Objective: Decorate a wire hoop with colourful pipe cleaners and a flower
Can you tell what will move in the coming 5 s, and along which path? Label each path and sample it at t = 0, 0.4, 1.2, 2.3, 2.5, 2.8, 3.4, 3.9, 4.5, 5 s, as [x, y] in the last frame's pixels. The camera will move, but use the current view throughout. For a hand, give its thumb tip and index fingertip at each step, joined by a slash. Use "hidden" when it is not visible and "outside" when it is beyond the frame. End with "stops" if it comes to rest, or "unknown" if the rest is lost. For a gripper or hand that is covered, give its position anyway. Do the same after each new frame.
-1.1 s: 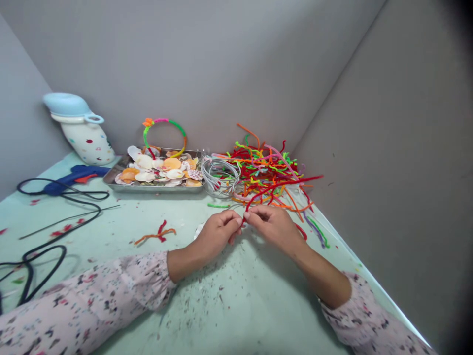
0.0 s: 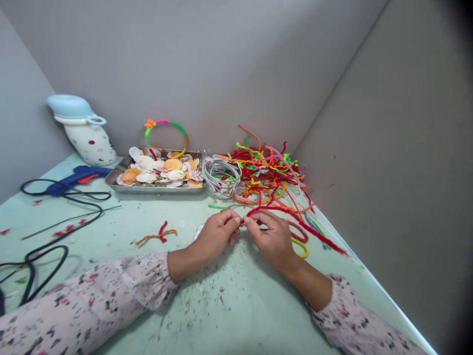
long red pipe cleaner: [294, 215] [295, 221] [296, 225] [265, 274] [265, 277] [269, 273] [251, 276] [247, 276] stops
thin silver wire hoop: [200, 230] [199, 230] [199, 229] [200, 229] hidden hidden hidden hidden [247, 219] [246, 219]
left hand: [242, 219]/[241, 228] [241, 217]/[239, 227] [239, 220]/[240, 225] [240, 218]/[239, 226] [240, 216]/[238, 227] [238, 212]/[236, 224] stops

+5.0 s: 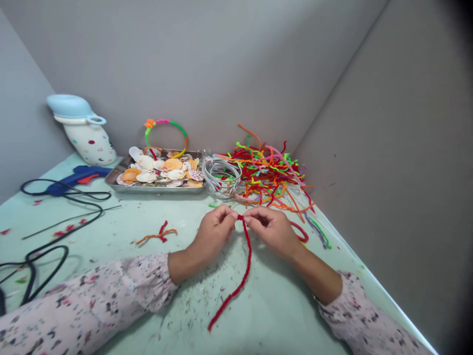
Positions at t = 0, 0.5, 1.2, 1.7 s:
long red pipe cleaner: [246, 276] [238, 275] [235, 274] [231, 273]

